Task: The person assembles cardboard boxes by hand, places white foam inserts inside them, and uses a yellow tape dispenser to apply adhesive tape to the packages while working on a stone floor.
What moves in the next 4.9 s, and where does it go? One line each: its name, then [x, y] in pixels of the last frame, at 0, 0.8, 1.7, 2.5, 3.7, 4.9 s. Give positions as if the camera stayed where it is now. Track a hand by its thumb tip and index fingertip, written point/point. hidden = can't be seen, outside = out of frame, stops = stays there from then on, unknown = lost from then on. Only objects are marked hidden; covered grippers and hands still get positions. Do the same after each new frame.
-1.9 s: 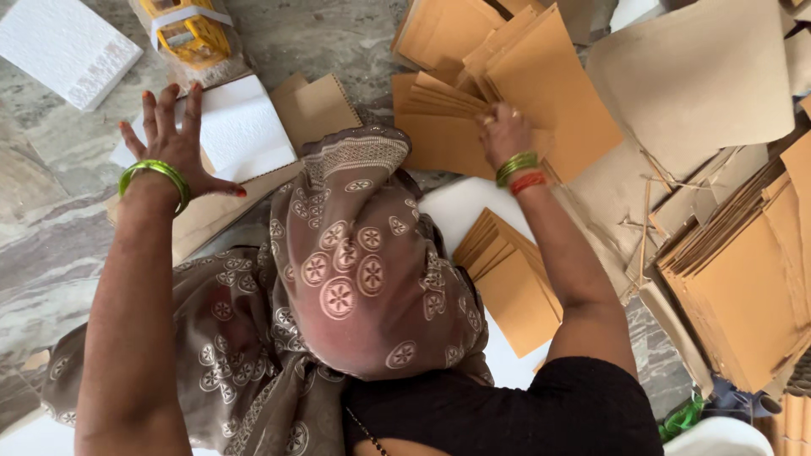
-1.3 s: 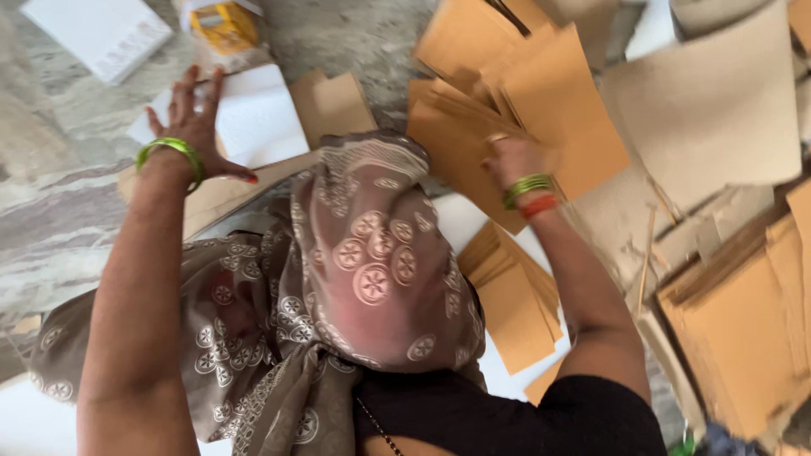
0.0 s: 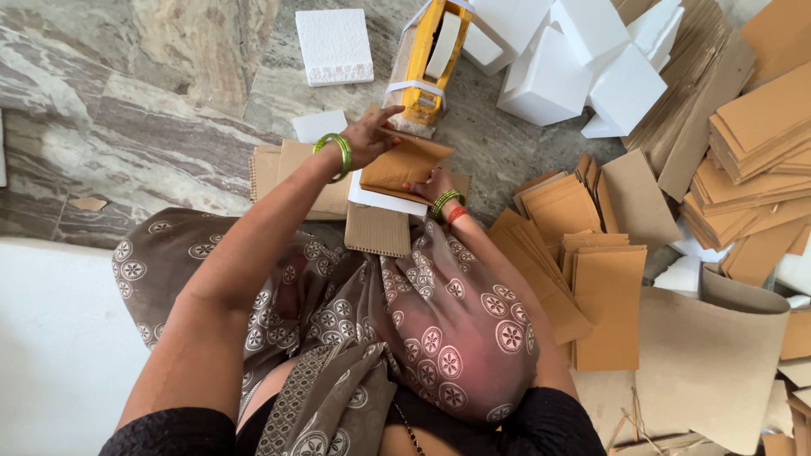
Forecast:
white U-shaped foam insert: [384, 198] [394, 180] [395, 174] [399, 180] [399, 181] [396, 186]
orange cardboard sheet: [405, 165] [399, 177] [402, 170] [400, 181] stops
left hand: [402, 148]/[403, 106] [403, 149]/[408, 127] [400, 149]/[407, 128] [400, 159]/[409, 137] [395, 158]/[412, 139] [389, 160]/[409, 143]
right hand: [408, 187]/[425, 184] [403, 167]/[425, 176] [390, 196]/[384, 185] [427, 161]/[428, 139] [425, 185]/[422, 183] [433, 118]/[429, 119]

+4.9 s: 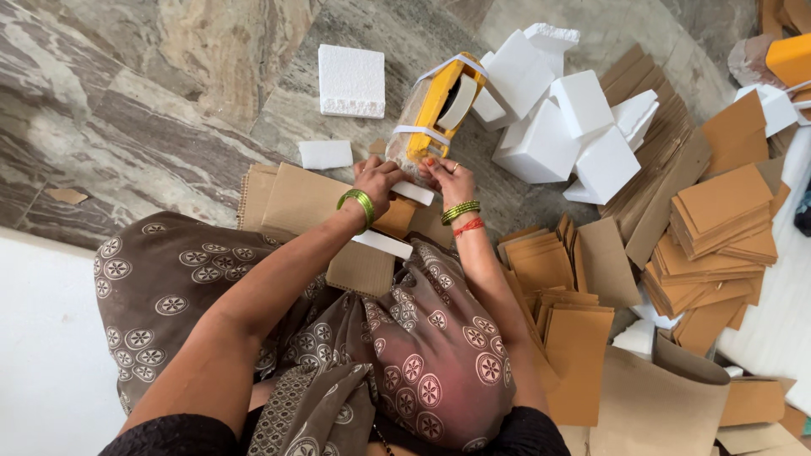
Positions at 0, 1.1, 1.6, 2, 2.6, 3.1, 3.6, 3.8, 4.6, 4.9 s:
white U-shaped foam insert: [392, 219] [404, 227] [409, 225] [406, 226] [409, 229] [410, 222] [408, 221] [398, 228] [382, 212] [393, 216]
orange cardboard sheet: [395, 219] [404, 227] [400, 221] [395, 225] [409, 230] [411, 225] [409, 224] [400, 225] [372, 216] [383, 218]
brown corrugated cardboard strip: [361, 269] [370, 274] [374, 274] [375, 275] [374, 278] [379, 273] [380, 275] [378, 276] [402, 247] [378, 251]
left hand: [388, 194]/[409, 181] [399, 195]/[417, 182] [411, 203]/[417, 181] [413, 218]/[421, 189] [409, 211]/[412, 187] [413, 207]/[405, 174] [402, 206]/[406, 183] [367, 203]/[343, 185] [374, 194]/[379, 169] [393, 199]/[413, 179]
right hand: [433, 162]/[429, 162] [445, 139]/[447, 146] [416, 219]/[412, 219] [410, 217]/[409, 216] [436, 169]/[432, 174] [422, 177]/[419, 178] [417, 209]/[430, 190] [410, 212]/[427, 200] [422, 229]/[426, 241] [413, 209]/[426, 166]

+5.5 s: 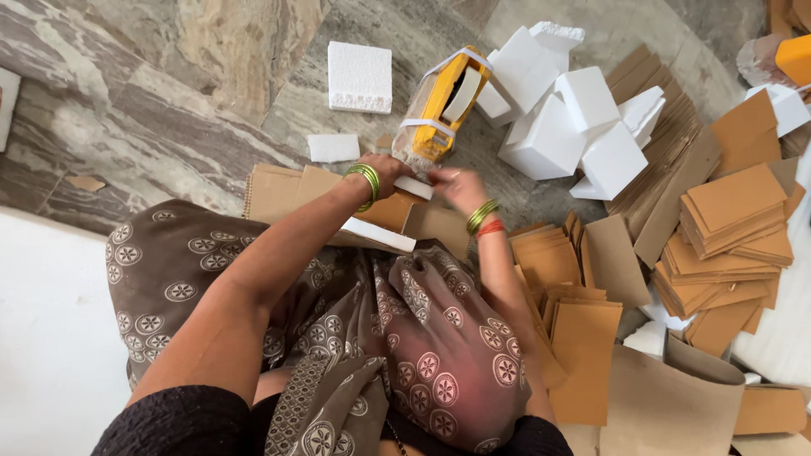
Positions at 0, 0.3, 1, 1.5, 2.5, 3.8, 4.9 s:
white U-shaped foam insert: [393, 213] [394, 213] [394, 209] [394, 210] [403, 207] [413, 213] [416, 213]
orange cardboard sheet: [389, 213] [388, 214] [389, 209] [386, 211] [398, 209] [398, 214] [414, 216]
brown corrugated cardboard strip: [370, 243] [370, 244] [371, 241] [368, 241] [382, 237] [391, 245] [404, 247]
left hand: [393, 185]/[412, 177] [395, 189]/[414, 178] [393, 184]/[411, 176] [391, 187]/[410, 180] [402, 181]/[407, 163] [418, 201]/[426, 179] [412, 197]/[408, 165]
right hand: [435, 189]/[429, 169] [448, 134]/[447, 139] [412, 211]/[410, 212] [415, 205]/[430, 195] [439, 163]/[438, 168] [410, 200]/[411, 198] [417, 171]/[419, 176]

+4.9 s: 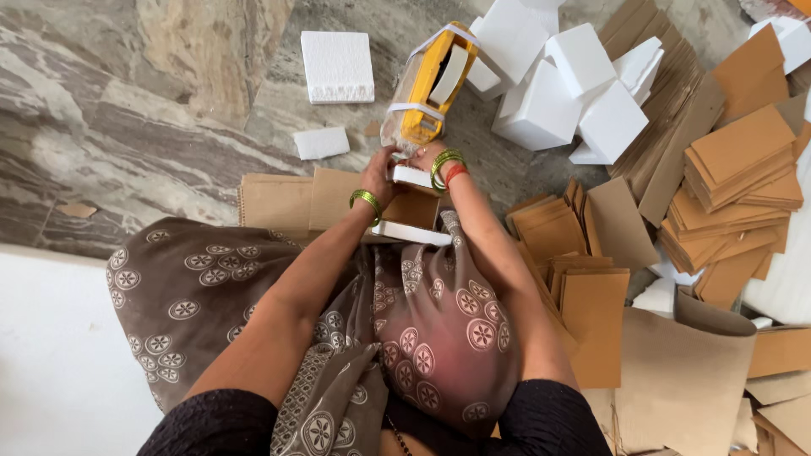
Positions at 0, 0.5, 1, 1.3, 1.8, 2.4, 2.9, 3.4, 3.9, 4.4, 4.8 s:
white U-shaped foam insert: [413, 205] [412, 213] [420, 203] [404, 188] [411, 185] [425, 182] [426, 187] [419, 184] [417, 185] [407, 194] [401, 201]
orange cardboard sheet: [412, 208] [411, 217] [414, 199] [405, 197] [411, 192] [421, 191] [427, 186] [420, 184] [418, 198] [406, 203] [400, 211]
brown corrugated cardboard strip: [405, 241] [402, 238] [398, 235] [364, 213] [369, 205] [380, 208] [379, 211] [368, 206] [368, 203] [361, 209] [356, 219]
left hand: [406, 190]/[398, 158] [406, 191]/[404, 177] [394, 191]/[390, 187] [387, 166]/[395, 155] [400, 166]/[408, 150] [413, 165]/[415, 150] [415, 173]/[415, 154] [406, 168]/[414, 148] [422, 174]/[414, 151] [398, 175]/[403, 156] [394, 183]/[398, 162]
right hand: [409, 162]/[411, 166] [414, 204]/[420, 178] [439, 207]/[458, 204] [460, 153]/[456, 147] [443, 117]/[442, 118] [431, 198]/[430, 186] [417, 187]/[420, 182] [408, 205]/[407, 200] [433, 138]/[428, 142] [428, 130]/[424, 137] [407, 145]/[408, 151]

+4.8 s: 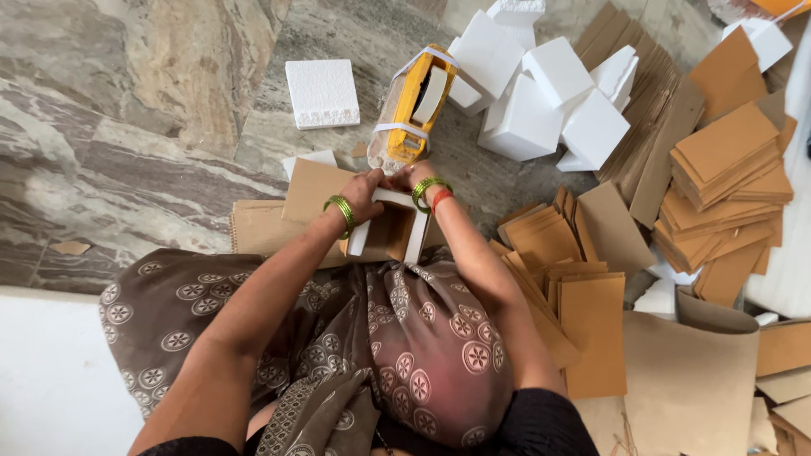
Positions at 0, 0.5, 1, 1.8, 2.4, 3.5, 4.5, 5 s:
white U-shaped foam insert: [389, 223] [395, 237] [378, 246] [268, 183] hidden hidden hidden hidden
orange cardboard sheet: [389, 233] [393, 244] [375, 257] [263, 203] hidden hidden hidden hidden
brown corrugated cardboard strip: [345, 243] hidden hidden [323, 191] hidden hidden hidden hidden
white U-shaped foam insert: [521, 120] [521, 120] [521, 120] [521, 120] [521, 120] [465, 105] [463, 131] [421, 216]
brown corrugated cardboard strip: [316, 190] [316, 190] [316, 190] [316, 190] [316, 190] [373, 207] [339, 221] [328, 204]
left hand: [380, 206]/[382, 186] [380, 224]/[384, 209] [369, 230]/[370, 202] [255, 207]/[244, 204] [274, 224]/[258, 204] [320, 191]/[316, 188] [271, 217]/[241, 211] [273, 186]/[252, 184]
right hand: [394, 166]/[395, 171] [390, 201]/[404, 207] [385, 222]/[391, 211] [474, 176]/[482, 161] [520, 134]/[570, 130] [471, 120]/[497, 103] [473, 143]/[494, 130] [407, 225]/[422, 202]

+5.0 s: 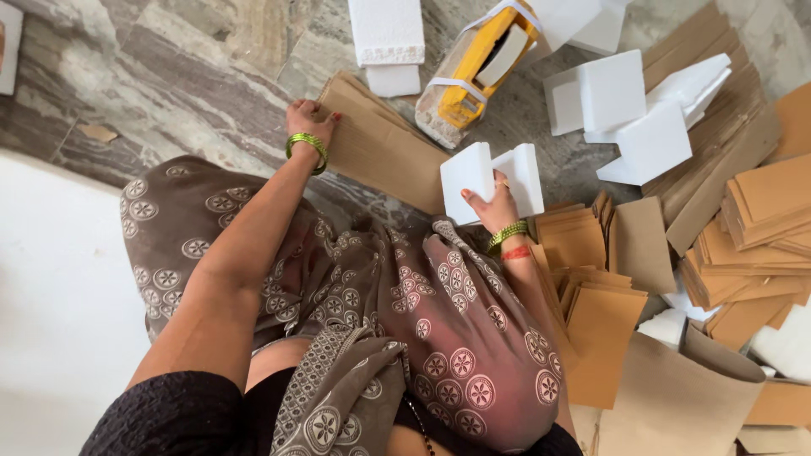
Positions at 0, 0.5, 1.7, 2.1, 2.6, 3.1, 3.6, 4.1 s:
white U-shaped foam insert: [490, 184] [425, 176] [438, 160] [434, 160] [432, 151] [444, 163] [463, 165] [490, 166]
brown corrugated cardboard strip: [387, 149] [370, 146] [372, 125] [372, 125] [368, 120] [378, 115] [408, 136] [426, 135]
left hand: [339, 116]/[318, 108] [340, 118]/[332, 112] [410, 161]/[397, 123] [406, 155]/[392, 114] [404, 146]/[390, 107] [412, 152]/[409, 116] [431, 153]/[450, 127] [424, 201]/[482, 142]
right hand: [465, 191]/[487, 171] [402, 177]/[416, 158] [451, 184]/[446, 166] [478, 213]/[487, 209] [451, 176]/[472, 165] [466, 168]/[456, 153] [423, 191]/[435, 179] [425, 201]/[449, 174]

